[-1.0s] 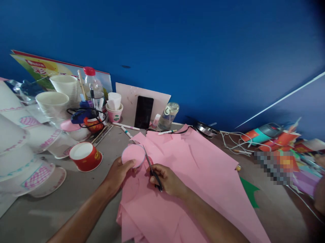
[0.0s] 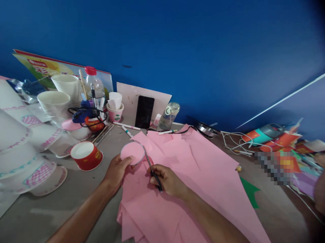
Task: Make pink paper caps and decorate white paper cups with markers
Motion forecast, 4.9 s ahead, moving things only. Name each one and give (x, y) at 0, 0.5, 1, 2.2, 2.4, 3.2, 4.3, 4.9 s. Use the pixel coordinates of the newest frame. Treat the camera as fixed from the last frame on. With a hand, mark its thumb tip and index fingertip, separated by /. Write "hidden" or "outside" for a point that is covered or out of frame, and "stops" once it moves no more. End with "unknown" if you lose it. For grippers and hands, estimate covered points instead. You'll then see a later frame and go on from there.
black-handled scissors: (152, 171) (152, 172) (153, 169) (156, 168) (161, 162) (158, 161) (144, 160) (142, 160)
pink paper circle: (133, 153) (132, 153) (134, 156) (134, 157) (134, 156) (137, 153) (128, 147) (129, 147)
left hand: (135, 157)/(133, 161) (134, 157)/(133, 162) (137, 160)/(135, 164) (134, 160)/(133, 163) (135, 160)/(134, 163) (142, 159)/(141, 153) (135, 154)/(129, 153) (136, 154)/(133, 153)
right hand: (148, 179)/(149, 176) (147, 181)/(148, 177) (148, 180)/(150, 175) (151, 177)/(152, 172) (159, 167)/(155, 162) (154, 171)/(154, 162) (142, 169)/(141, 162) (145, 170)/(139, 164)

